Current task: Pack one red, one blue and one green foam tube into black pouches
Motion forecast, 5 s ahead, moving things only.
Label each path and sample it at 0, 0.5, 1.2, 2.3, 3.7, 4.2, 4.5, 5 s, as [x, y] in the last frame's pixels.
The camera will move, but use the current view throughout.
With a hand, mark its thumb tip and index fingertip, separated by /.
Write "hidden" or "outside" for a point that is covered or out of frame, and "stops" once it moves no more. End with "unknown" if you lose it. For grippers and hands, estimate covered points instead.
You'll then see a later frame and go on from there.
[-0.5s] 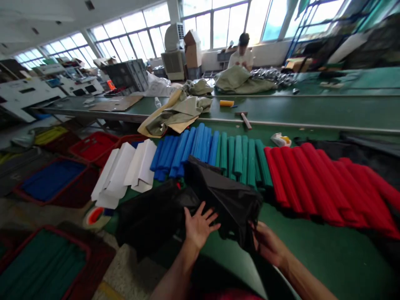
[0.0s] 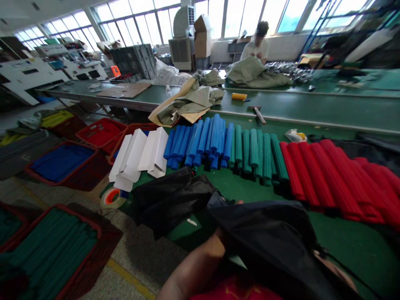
black drawstring pouch: [247, 208] [250, 227] [234, 202] [234, 202] [234, 202] [239, 206] [233, 209] [239, 200]
bunch of red, blue and green foam tubes: hidden hidden hidden [286, 166] [306, 173] [343, 207] [382, 274] [371, 294]

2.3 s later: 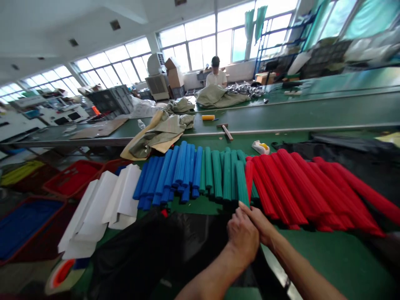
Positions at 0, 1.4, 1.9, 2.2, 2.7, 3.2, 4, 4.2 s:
black drawstring pouch: [203, 246] [203, 246] [212, 246] [210, 249] [210, 237] [215, 225] [226, 220] [226, 219]
bunch of red, blue and green foam tubes: [244, 187] [262, 193] [299, 226] outside outside outside outside outside
left hand: [250, 226]/[241, 210] [266, 223]/[258, 213] [257, 244]/[253, 248] [260, 262]/[253, 257] [252, 256]/[253, 256] [254, 253]/[257, 246] [276, 270]/[277, 263] [275, 270]/[277, 263]
right hand: [239, 205]/[240, 211] [259, 205]/[256, 205] [319, 250]/[288, 238] outside outside outside outside outside

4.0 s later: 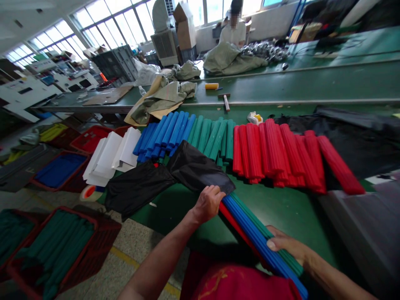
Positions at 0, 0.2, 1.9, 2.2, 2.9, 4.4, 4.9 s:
black drawstring pouch: [198, 169] [197, 168] [223, 193] [211, 186] [188, 173] [174, 208] [167, 209]
bunch of red, blue and green foam tubes: [256, 236] [254, 233] [249, 236] [214, 206] [175, 180] [169, 211] [165, 203]
left hand: [220, 198]/[225, 196] [219, 198]/[224, 196] [241, 225]/[235, 220] unknown
right hand: [269, 244]/[256, 236] [268, 245]/[253, 235] [253, 213]/[245, 227] [223, 195]/[212, 217] [200, 185]/[204, 182] [191, 196]/[201, 209] [192, 198]/[202, 208]

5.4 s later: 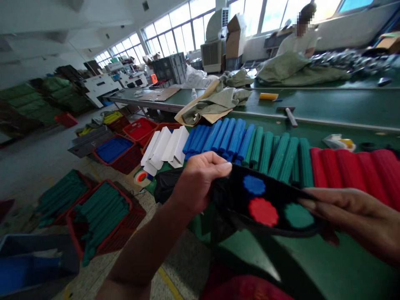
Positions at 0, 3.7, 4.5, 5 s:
black drawstring pouch: [256, 208] hidden [204, 174] [204, 174]
black drawstring pouch: hidden [327, 127] [256, 211] [256, 220]
left hand: [233, 164]/[225, 169] [264, 190]/[266, 194] unknown
right hand: [295, 199]/[302, 220] [332, 155]/[323, 155] [278, 237]/[275, 219] [284, 174]/[287, 182]

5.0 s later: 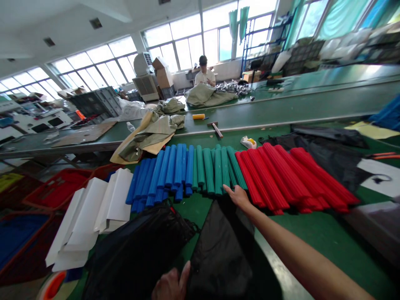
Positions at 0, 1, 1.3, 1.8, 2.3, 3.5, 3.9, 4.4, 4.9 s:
black drawstring pouch: [222, 250] [227, 229] [227, 229] [227, 229] [227, 229] [227, 229] [225, 237] [232, 248] [244, 251]
bunch of red, blue and green foam tubes: hidden [214, 170] [222, 173] [302, 184] [307, 197] [263, 200] [306, 237] [328, 279] outside
left hand: [187, 264]/[185, 270] [210, 180]/[206, 187] [230, 194]/[223, 191] [269, 193]/[260, 188] unknown
right hand: [225, 186]/[230, 191] [223, 183]/[221, 184] [219, 178]/[222, 186] [311, 209]/[293, 201] [316, 216]/[303, 213] [269, 212]/[257, 217] [326, 251]/[293, 240] [361, 296]/[323, 285] outside

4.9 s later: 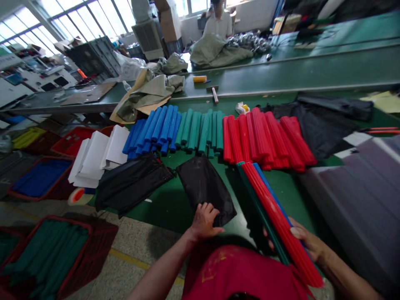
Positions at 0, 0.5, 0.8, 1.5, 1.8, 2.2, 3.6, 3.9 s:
black drawstring pouch: [205, 188] [203, 187] [200, 185] [197, 193] [203, 199] [191, 209] [171, 213] [174, 211]
bunch of red, blue and green foam tubes: [277, 221] [284, 274] [257, 289] [236, 297] [229, 293] [223, 287] [177, 209] [173, 195]
left hand: [225, 228]/[218, 211] [213, 212]/[215, 215] [204, 209]/[209, 212] [202, 226]/[205, 226] [215, 243]/[214, 245] [214, 259]/[214, 263] [150, 199]/[157, 198] [144, 189]/[148, 196]
right hand: [292, 231]/[272, 224] outside/[274, 273] outside/[253, 287] outside/[228, 285] [229, 297]/[220, 272] [220, 277]/[218, 263] [189, 208]/[191, 214] [194, 205]/[205, 210]

